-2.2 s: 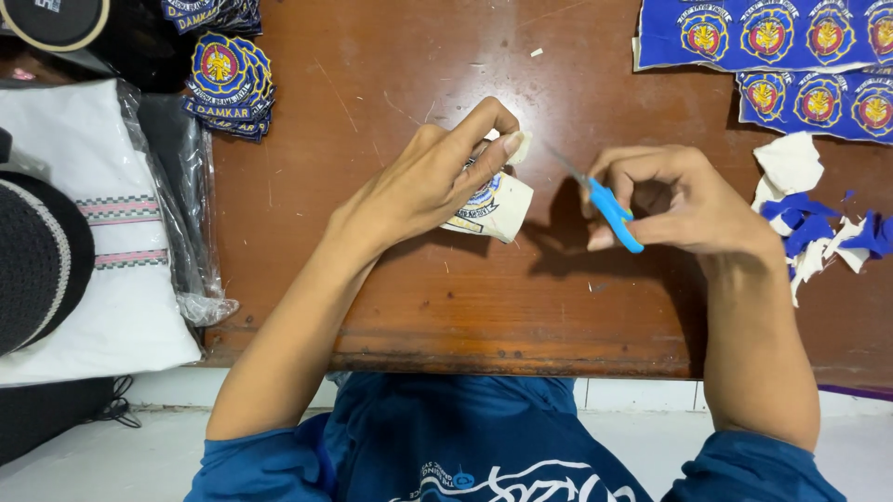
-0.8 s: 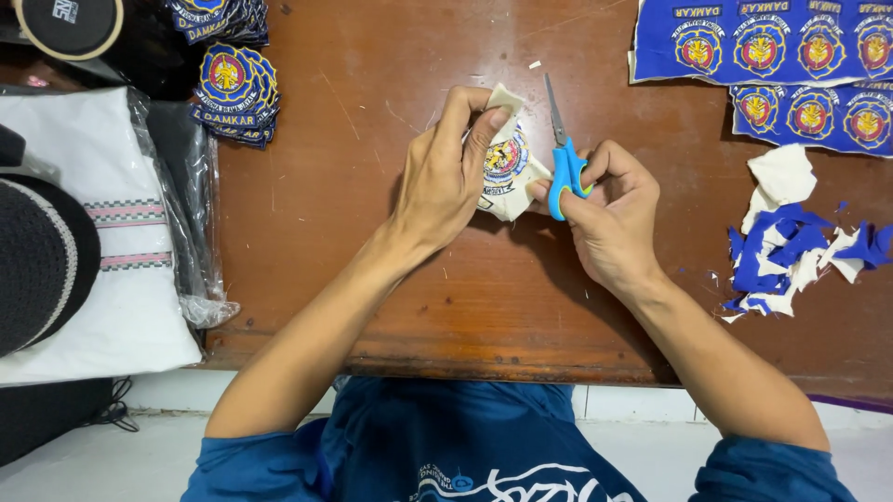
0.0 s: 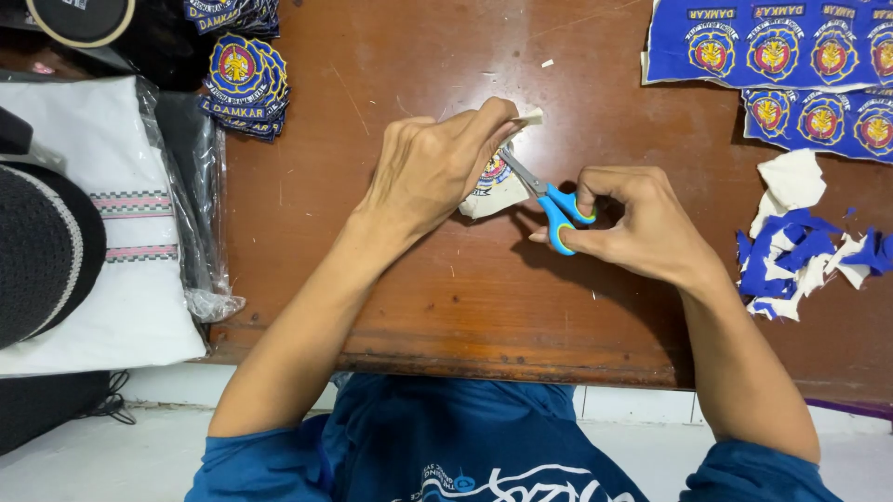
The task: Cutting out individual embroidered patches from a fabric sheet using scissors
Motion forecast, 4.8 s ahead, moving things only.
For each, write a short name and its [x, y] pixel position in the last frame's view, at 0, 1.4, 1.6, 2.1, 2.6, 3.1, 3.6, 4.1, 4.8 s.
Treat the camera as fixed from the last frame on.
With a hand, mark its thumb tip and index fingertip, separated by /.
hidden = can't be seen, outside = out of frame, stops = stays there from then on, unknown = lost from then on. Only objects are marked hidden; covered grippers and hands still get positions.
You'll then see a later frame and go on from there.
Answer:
blue-handled scissors: [548, 197] [549, 198] [545, 197] [556, 187] [555, 169] [565, 160] [547, 195] [537, 202] [536, 205]
blue embroidered patch with white back: [493, 181] [490, 183] [491, 186] [491, 181] [514, 197] [517, 190] [477, 185] [478, 193] [476, 198]
white backing fabric strip: [526, 119] [501, 99] [504, 102] [487, 93] [508, 106] [494, 96] [502, 99] [508, 107] [507, 105]
left hand: [511, 125]/[508, 121] [497, 112]/[484, 96] [500, 114]/[487, 97] [487, 99]/[469, 108] [508, 108]/[498, 110] [493, 100]/[488, 106] [499, 100]/[494, 82] [507, 107]/[505, 92] [504, 107]/[501, 90]
right hand: [564, 235]/[589, 221] [546, 232]/[597, 225] [541, 233]/[594, 224] [563, 216]/[602, 219] [539, 208]/[588, 209] [540, 201]/[594, 201] [538, 236]/[593, 229] [539, 235]/[583, 235] [534, 240]/[583, 242]

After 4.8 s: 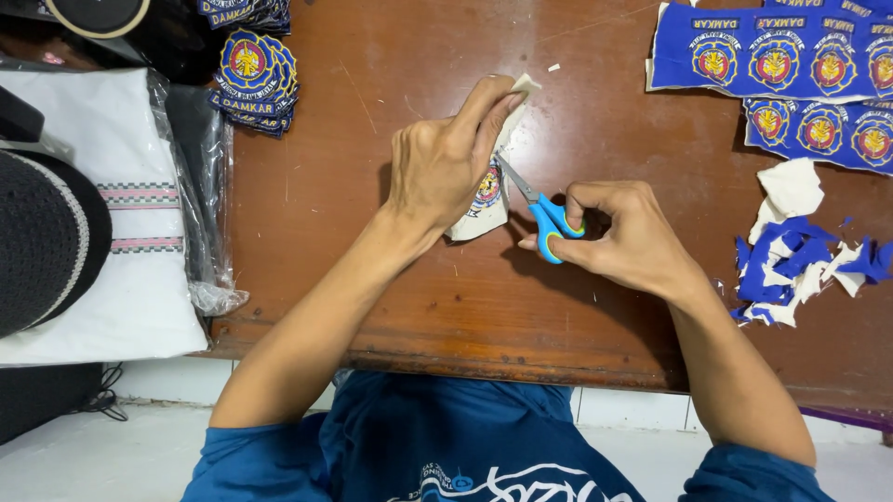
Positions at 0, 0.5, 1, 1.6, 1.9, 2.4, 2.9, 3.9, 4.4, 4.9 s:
blue-handled scissors: [540, 205] [555, 191] [557, 172] [544, 187] [530, 206] [530, 205] [544, 191] [721, 119] [800, 89] [638, 137]
blue embroidered patch with white back: [481, 197] [482, 191] [513, 206] [488, 197] [479, 193] [480, 195] [478, 198] [637, 141] [707, 103] [579, 143]
white backing fabric strip: [515, 106] [498, 93] [504, 107] [495, 102] [493, 99] [495, 95] [493, 95] [520, 133] outside outside
left hand: [512, 108]/[509, 91] [496, 94]/[494, 74] [502, 102]/[497, 94] [486, 90]/[485, 70] [486, 88]/[486, 64] [489, 88]/[490, 66] [488, 85]/[487, 64] [549, 108]/[541, 103] outside [617, 140]/[622, 66]
right hand: [538, 240]/[587, 243] [548, 221]/[594, 227] [544, 208]/[593, 209] [545, 221]/[581, 226] [525, 238]/[573, 238] [523, 239]/[573, 238] [546, 224]/[583, 231] [675, 139]/[737, 180] [745, 106]/[796, 158] [606, 175]/[647, 187]

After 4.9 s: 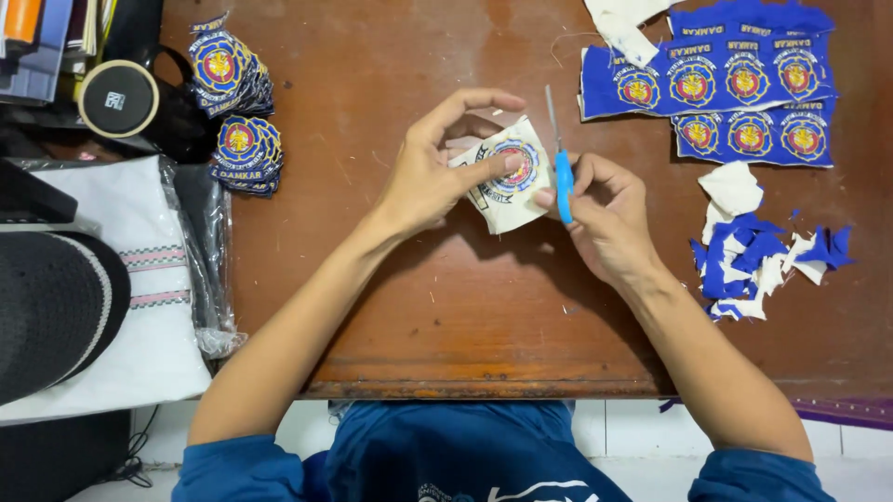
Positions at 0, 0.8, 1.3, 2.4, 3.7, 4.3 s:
blue-handled scissors: [562, 162] [538, 167] [547, 165] [572, 156] [503, 220] [501, 226]
blue embroidered patch with white back: [508, 173] [493, 211] [483, 198] [502, 183] [415, 143] [430, 162]
left hand: [531, 167]/[523, 108] [400, 186]/[441, 158] [446, 168]/[457, 169] [488, 239]/[477, 208] [424, 147]/[411, 121] [445, 174]/[424, 133]
right hand: [541, 197]/[579, 203] [512, 200]/[554, 203] [519, 193]/[563, 200] [537, 185]/[585, 196] [493, 256]/[506, 249] [494, 263]/[507, 253]

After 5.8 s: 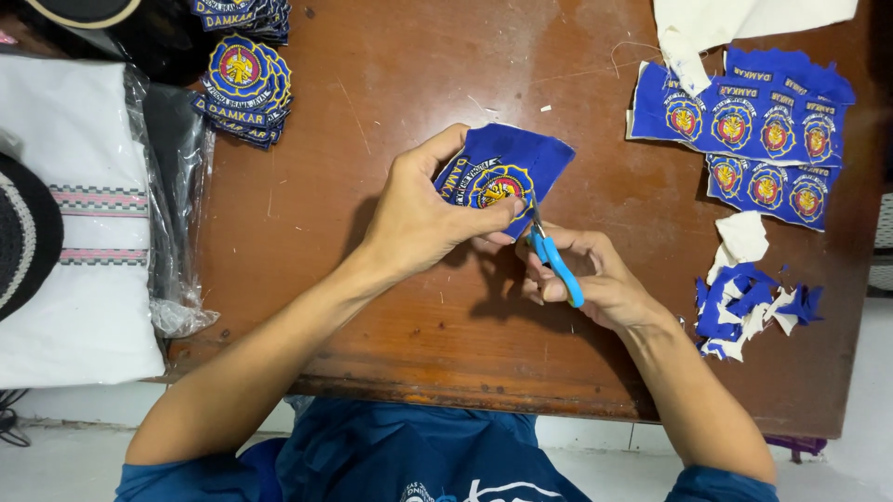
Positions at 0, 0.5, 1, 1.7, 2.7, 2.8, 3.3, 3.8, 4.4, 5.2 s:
left hand: [515, 198]/[504, 149] [522, 212]/[512, 156] [521, 208]/[513, 152] [518, 198]/[508, 140] [521, 211]/[509, 154] [522, 211]/[509, 155] [525, 213]/[506, 163] [532, 212]/[506, 165] [534, 215]/[508, 175] [530, 208]/[507, 176]
right hand: [542, 294]/[534, 277] [545, 303]/[537, 296] [547, 303]/[536, 295] [546, 293]/[546, 292] stops

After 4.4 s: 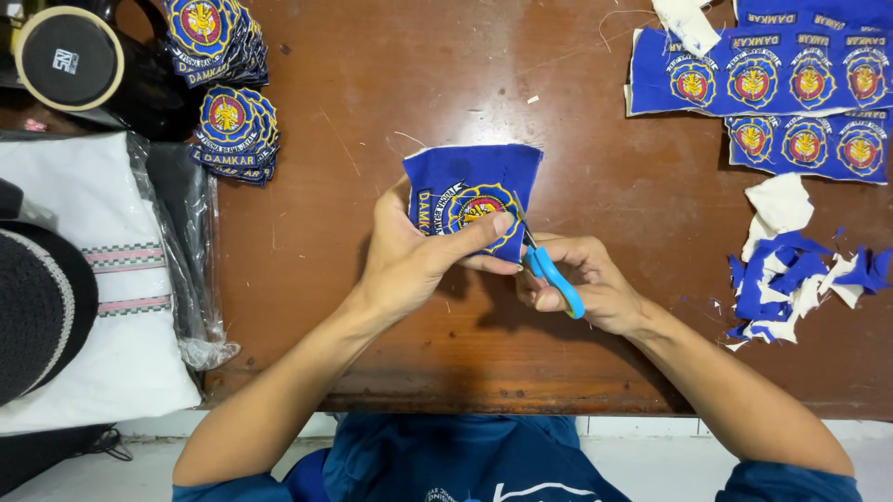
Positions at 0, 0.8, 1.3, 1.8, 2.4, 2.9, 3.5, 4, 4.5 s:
left hand: [512, 224]/[486, 184] [508, 217]/[485, 185] [506, 217]/[485, 187] [504, 211]/[479, 184] [498, 206]/[471, 192] [490, 205]/[467, 191] [500, 209]/[477, 191] [506, 217]/[479, 191] [491, 215]/[469, 184]
right hand: [532, 305]/[544, 302] [526, 298]/[543, 297] [525, 299]/[539, 297] [523, 298]/[541, 299] [526, 289]/[544, 295] [528, 289]/[543, 294] [522, 292]/[542, 295] [515, 294]/[543, 297] [520, 303]/[539, 300]

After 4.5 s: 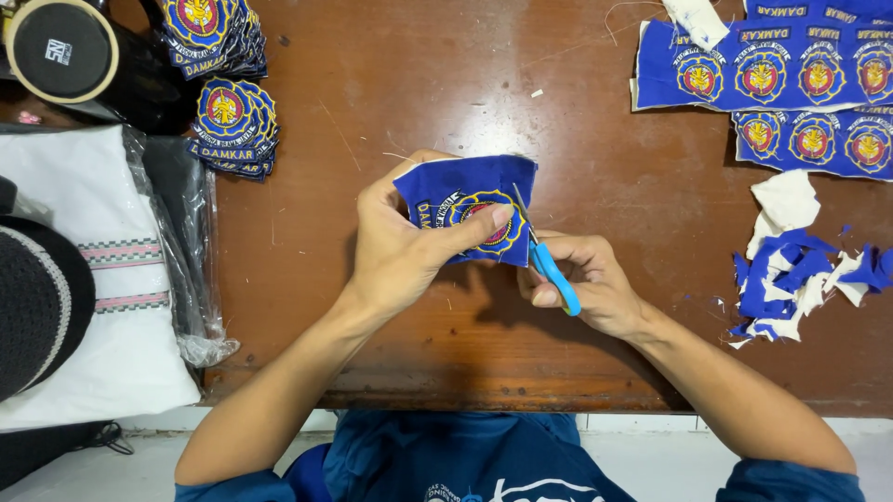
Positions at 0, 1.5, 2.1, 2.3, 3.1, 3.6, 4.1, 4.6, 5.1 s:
blue embroidered patch with white back: [470, 208] [466, 208] [469, 207] [468, 207] [463, 188] [466, 196] stops
left hand: [495, 211]/[473, 179] [497, 222]/[470, 174] [497, 224]/[470, 178] [496, 230]/[470, 178] [494, 208]/[473, 168] [496, 219]/[472, 175] stops
right hand: [524, 300]/[543, 297] [526, 306]/[549, 298] [528, 307]/[552, 296] [532, 309]/[564, 293] [528, 293]/[545, 294] [530, 300]/[550, 296] [529, 303]/[553, 298] [531, 306]/[556, 298] [535, 306]/[550, 302]

